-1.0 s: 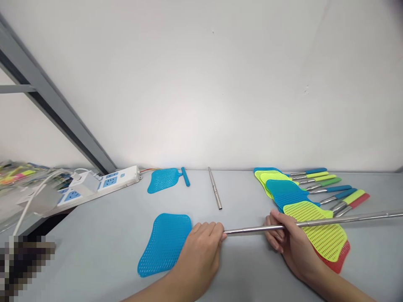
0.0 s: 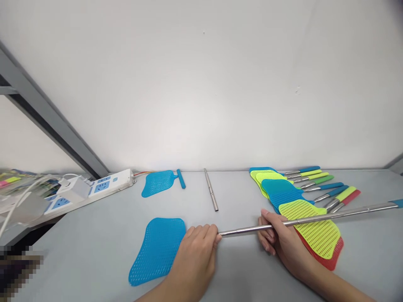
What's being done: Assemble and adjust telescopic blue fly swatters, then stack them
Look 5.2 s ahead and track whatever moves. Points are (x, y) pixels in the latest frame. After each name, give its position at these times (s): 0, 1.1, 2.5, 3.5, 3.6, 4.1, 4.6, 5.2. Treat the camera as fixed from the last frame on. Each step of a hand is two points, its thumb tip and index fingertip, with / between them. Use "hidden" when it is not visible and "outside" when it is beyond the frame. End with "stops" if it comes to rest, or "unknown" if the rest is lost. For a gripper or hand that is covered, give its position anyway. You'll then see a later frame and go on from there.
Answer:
blue telescopic fly swatter: (266, 226) (265, 234) (273, 244) (270, 235) (270, 235) (269, 234) (276, 235) (273, 230)
left hand: (217, 237)/(216, 248) (214, 241)/(215, 253) (211, 248)/(230, 240) (225, 241)/(219, 247) (226, 241)/(218, 247) (227, 242)/(216, 247) (227, 241)/(217, 248) (220, 227)/(205, 236)
right hand: (262, 210)/(273, 236) (258, 219)/(269, 250) (246, 229)/(255, 265) (248, 223)/(257, 254) (247, 224)/(261, 252) (249, 227)/(266, 252) (250, 226)/(270, 249) (257, 219)/(275, 242)

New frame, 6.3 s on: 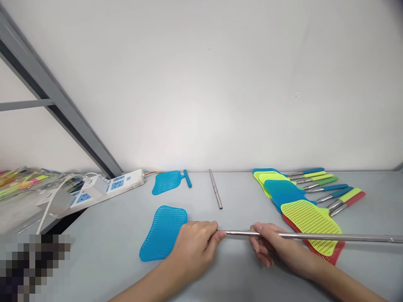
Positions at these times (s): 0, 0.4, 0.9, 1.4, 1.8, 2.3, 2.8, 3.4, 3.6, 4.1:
blue telescopic fly swatter: (272, 235) (272, 239) (272, 240) (274, 233) (276, 233) (283, 236) (286, 231) (296, 241) (301, 249) (334, 245)
left hand: (221, 232)/(212, 244) (224, 234)/(213, 248) (226, 237)/(214, 251) (228, 234)/(215, 247) (230, 235)/(223, 242) (228, 235)/(232, 234) (250, 268)/(257, 269) (196, 212)/(205, 210) (197, 216)/(204, 212) (201, 228)/(212, 224)
right hand: (254, 222)/(259, 253) (253, 229)/(260, 259) (251, 232)/(258, 260) (251, 224)/(259, 254) (252, 229)/(265, 253) (251, 224)/(252, 250) (257, 218)/(256, 242) (258, 223)/(258, 247) (254, 230)/(253, 256) (256, 229)/(257, 258)

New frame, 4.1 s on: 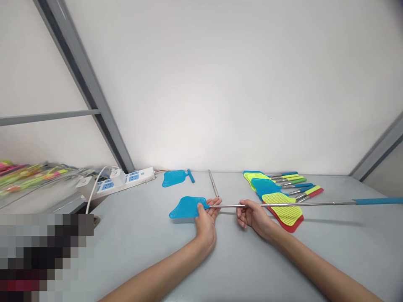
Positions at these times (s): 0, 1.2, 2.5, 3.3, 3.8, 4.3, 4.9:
blue telescopic fly swatter: (283, 205) (287, 213) (291, 219) (292, 221) (295, 229) (292, 222) (294, 223)
left hand: (203, 203)/(211, 200) (206, 202)/(219, 207) (214, 207)/(224, 208) (220, 209)/(229, 211) (223, 209)/(229, 210) unknown
right hand: (240, 201)/(240, 216) (243, 202)/(245, 223) (243, 207)/(239, 235) (241, 210)/(238, 237) (239, 210)/(233, 239) (240, 209)/(235, 232) (242, 205)/(233, 223)

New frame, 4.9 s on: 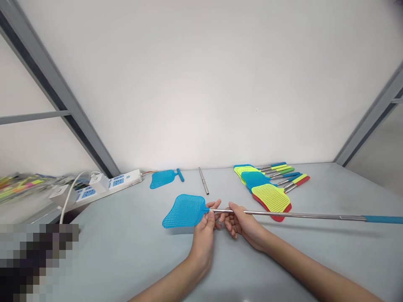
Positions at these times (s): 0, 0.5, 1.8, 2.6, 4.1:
blue telescopic fly swatter: (280, 215) (281, 215) (276, 214) (274, 213) (267, 216)
left hand: (215, 211)/(217, 203) (207, 205)/(214, 203) (200, 204)/(208, 209) (203, 206)/(213, 205) (209, 211)/(226, 209)
right hand: (229, 201)/(221, 221) (230, 202)/(221, 222) (230, 205)/(232, 225) (233, 205)/(238, 223) (229, 211)/(232, 232)

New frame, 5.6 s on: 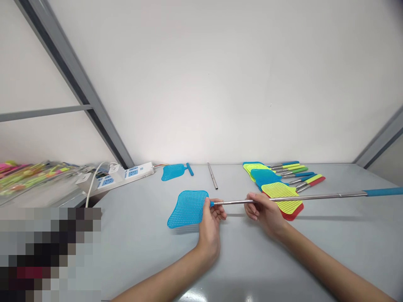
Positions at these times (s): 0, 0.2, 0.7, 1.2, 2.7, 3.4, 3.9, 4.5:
blue telescopic fly swatter: (283, 199) (284, 199) (282, 196) (282, 199) (270, 207) (247, 196) (245, 200) (244, 204)
left hand: (210, 198)/(219, 203) (214, 198)/(221, 206) (219, 203)/(225, 220) (221, 202)/(226, 218) (231, 202)/(239, 222) (216, 193)/(222, 208) (224, 200)/(240, 220) (227, 204)/(244, 227)
right hand: (249, 194)/(259, 212) (251, 192)/(261, 211) (250, 193)/(260, 214) (247, 194)/(252, 220) (238, 203)/(251, 225) (263, 183)/(272, 202) (267, 183)/(272, 205) (264, 188)/(267, 214)

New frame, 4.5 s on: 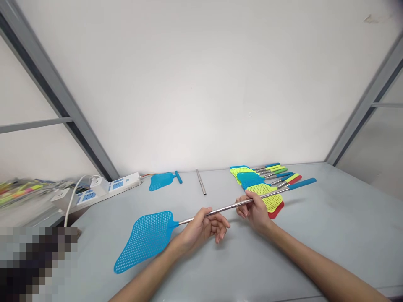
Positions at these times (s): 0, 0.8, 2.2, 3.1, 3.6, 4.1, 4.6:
blue telescopic fly swatter: (229, 206) (228, 213) (225, 221) (227, 210) (226, 212) stops
left hand: (213, 208)/(229, 229) (214, 213)/(227, 235) (214, 218)/(216, 248) (213, 206)/(215, 229) (217, 208)/(218, 232) (213, 207)/(215, 230) (215, 207)/(219, 231)
right hand: (246, 190)/(250, 214) (241, 197)/(244, 221) (233, 207)/(244, 230) (230, 200)/(239, 223) (226, 203)/(236, 224) (223, 207)/(224, 229) (221, 211)/(224, 227)

